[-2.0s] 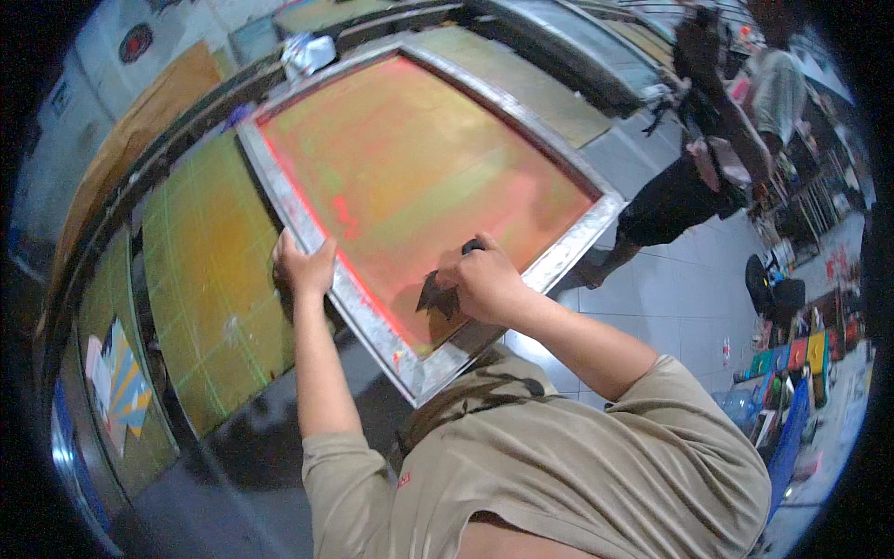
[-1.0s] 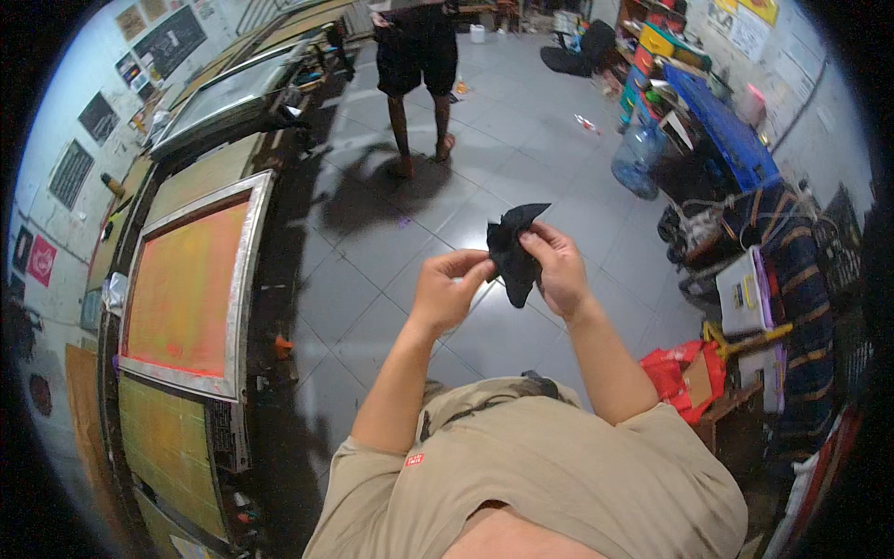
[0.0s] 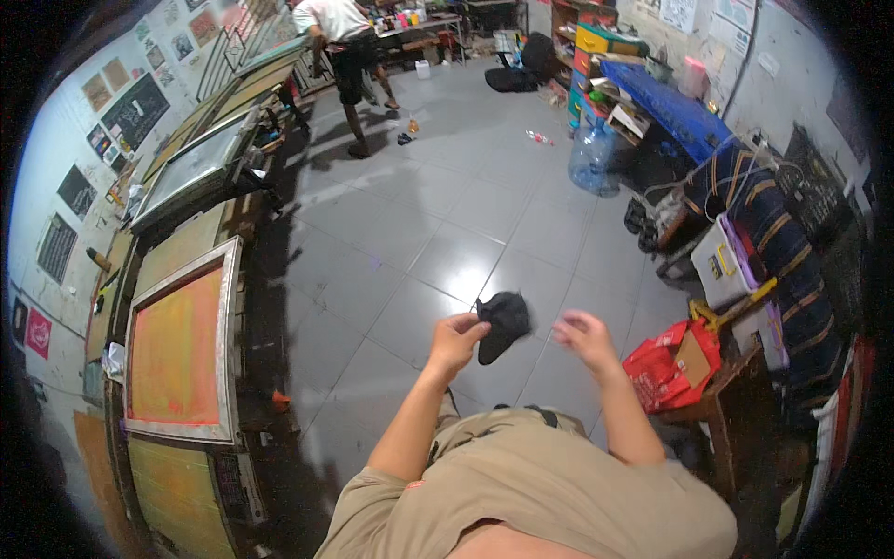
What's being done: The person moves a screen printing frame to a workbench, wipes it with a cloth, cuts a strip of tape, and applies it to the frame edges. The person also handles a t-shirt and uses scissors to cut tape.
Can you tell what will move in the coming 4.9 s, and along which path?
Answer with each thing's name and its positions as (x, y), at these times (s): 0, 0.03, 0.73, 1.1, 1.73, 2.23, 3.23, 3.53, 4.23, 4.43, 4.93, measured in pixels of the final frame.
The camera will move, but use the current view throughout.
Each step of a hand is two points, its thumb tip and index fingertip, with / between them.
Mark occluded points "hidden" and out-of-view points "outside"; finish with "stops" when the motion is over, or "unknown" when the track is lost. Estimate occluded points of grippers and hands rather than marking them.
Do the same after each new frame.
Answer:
black wiping cloth: (503, 323) (499, 324) (433, 275) (409, 234) (527, 142) (495, 118) (486, 87) (475, 100) (458, 96) (456, 79) (464, 52)
left hand: (485, 327)/(487, 321) (488, 326)/(490, 320) (416, 275)/(419, 272) (396, 229)/(398, 229) (523, 134)/(523, 137) (489, 113)/(490, 116) (480, 87)/(479, 88) (469, 99)/(468, 103) (457, 95)/(454, 98) (456, 78)/(452, 81) (462, 50)/(461, 52)
right hand: (561, 323)/(561, 315) (575, 329)/(575, 322) (560, 271)/(559, 270) (536, 203)/(538, 205) (608, 166)/(609, 171) (573, 98)/(572, 102) (544, 57)/(545, 61) (514, 56)/(514, 58) (472, 48)/(471, 52) (476, 43)/(475, 47) (492, 28)/(492, 32)

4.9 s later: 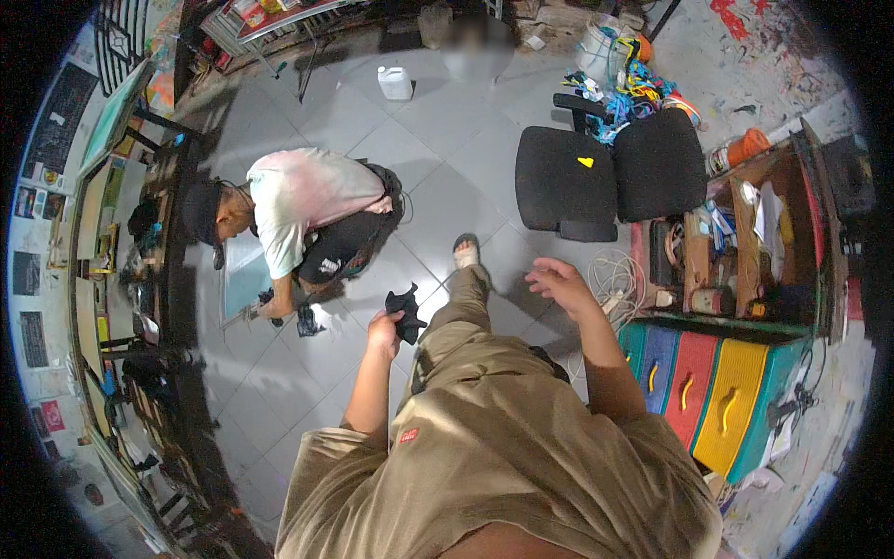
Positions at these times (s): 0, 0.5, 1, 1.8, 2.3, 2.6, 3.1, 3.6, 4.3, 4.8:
black wiping cloth: (405, 314) (462, 126) (513, 20) outside outside outside (585, 55) (592, 99) hidden hidden
left hand: (399, 310)/(399, 304) (463, 130)/(462, 130) (511, 18)/(515, 12) outside outside outside outside/(520, 4) (572, 29)/(571, 34) (616, 75)/(613, 73) (625, 75)/(624, 71)
right hand: (536, 270)/(534, 263) (595, 144)/(594, 147) (516, 28)/(510, 28) outside outside outside (601, 53)/(591, 58) (610, 106)/(602, 101) (646, 97)/(649, 113) (610, 114)/(612, 129)

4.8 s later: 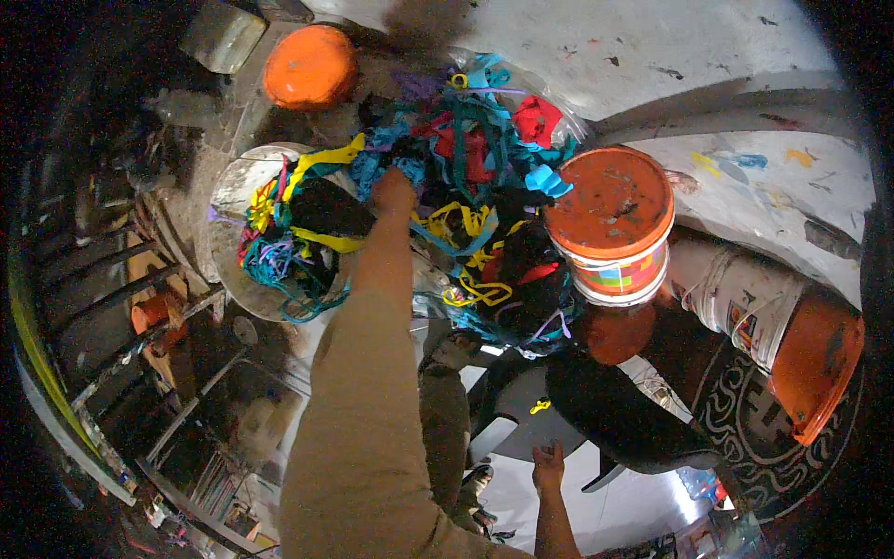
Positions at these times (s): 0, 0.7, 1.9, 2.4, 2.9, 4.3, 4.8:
tangled bunch of colorful fabric scraps: (454, 157) (437, 179) (481, 263) stops
small teal fabric scrap: hidden hidden (469, 168) (460, 363) hidden hidden hidden
bright blue fabric piece: hidden hidden hidden hidden hidden (540, 295) (575, 322)
left hand: (409, 182)/(393, 167) (367, 189)/(361, 179) (453, 199)/(456, 186) (447, 359)/(437, 350) (483, 293)/(469, 262) (537, 322)/(542, 315) (557, 311)/(559, 304)
right hand: (531, 451)/(549, 438) (527, 457)/(538, 446) (520, 465)/(526, 455) (524, 493)/(530, 484) (512, 465)/(514, 456) (456, 499)/(463, 491) (468, 515)/(470, 504)

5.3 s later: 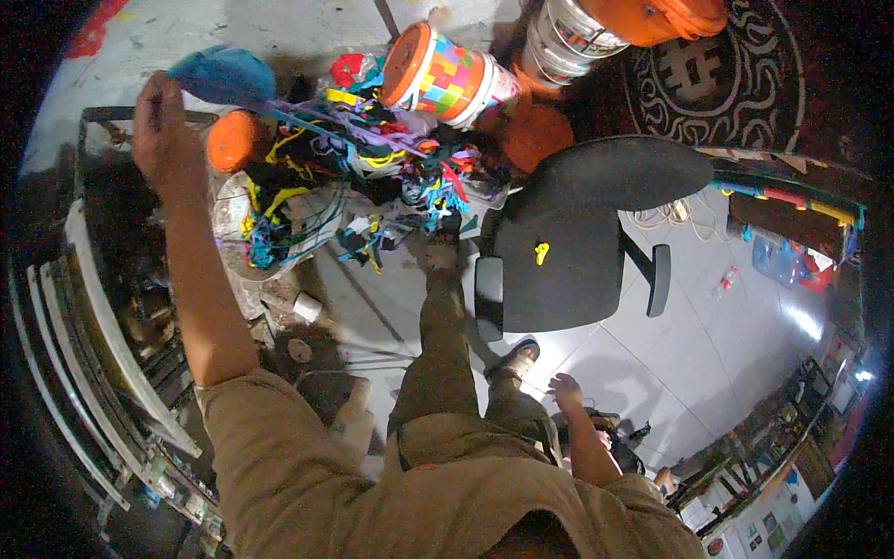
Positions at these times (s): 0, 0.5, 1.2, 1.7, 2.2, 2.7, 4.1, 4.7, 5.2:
bright blue fabric piece: (223, 78) hidden hidden hidden (107, 69) hidden hidden hidden hidden
right hand: (554, 380)/(555, 372) (563, 292)/(563, 280) unknown

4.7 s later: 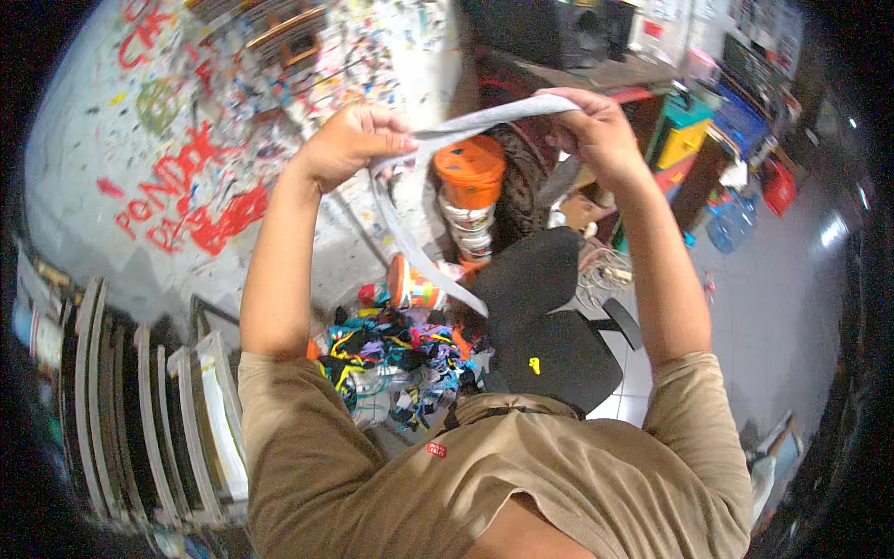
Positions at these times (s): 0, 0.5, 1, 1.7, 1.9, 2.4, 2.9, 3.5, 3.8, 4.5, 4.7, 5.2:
long gray fabric strip: (454, 127) (718, 256) (791, 372) (792, 339) (792, 307) (806, 271) (830, 227) (831, 200) (841, 204) (839, 172) (834, 167) (843, 187)
left hand: (414, 146)/(419, 140) (660, 246)/(656, 247) (798, 370)/(794, 369) (776, 321)/(777, 310) (781, 287)/(777, 288) (798, 254)/(800, 254) (826, 226)/(824, 223) (836, 185)/(835, 186) (846, 202)/(845, 203) (834, 144)/(832, 143) (834, 149)/(834, 149) (845, 187)/(844, 188)
right hand: (554, 113)/(536, 101) (805, 320)/(798, 307) (785, 392)/(787, 367) (810, 354)/(804, 354) (806, 327)/(801, 336) (813, 287)/(813, 285) (836, 231)/(834, 231) (831, 226)/(831, 224) (842, 207)/(841, 206) (847, 205)/(845, 206) (840, 205)/(839, 207) (842, 189)/(842, 187)

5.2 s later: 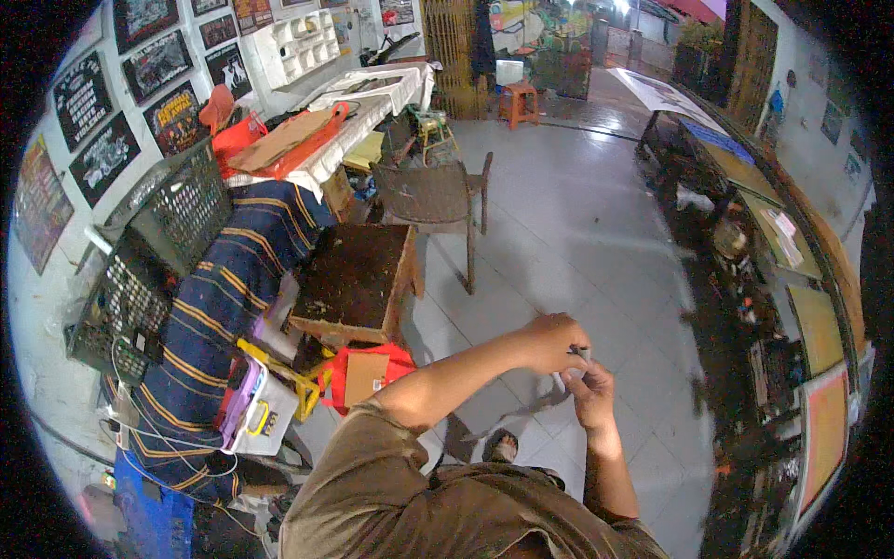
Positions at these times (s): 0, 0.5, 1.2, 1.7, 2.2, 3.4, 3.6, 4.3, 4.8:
long gray fabric strip: (573, 361) (529, 210) (568, 112) (511, 93) (480, 77) (385, 75) (375, 81) (374, 94) (373, 94)
left hand: (581, 365)/(579, 357) (513, 173)/(513, 173) (556, 80)/(556, 79) (497, 62)/(496, 61) (460, 47)/(457, 48) (347, 101)/(339, 101) (341, 102)/(335, 105) (361, 102)/(354, 100) (371, 99)/(360, 99)
right hand: (562, 377)/(562, 365) (564, 250)/(564, 249) (604, 161)/(605, 159) (562, 133)/(565, 135) (531, 116)/(531, 116) (404, 61)/(401, 62) (393, 63)/(391, 64) (375, 77)/(370, 76) (370, 88)/(357, 87)

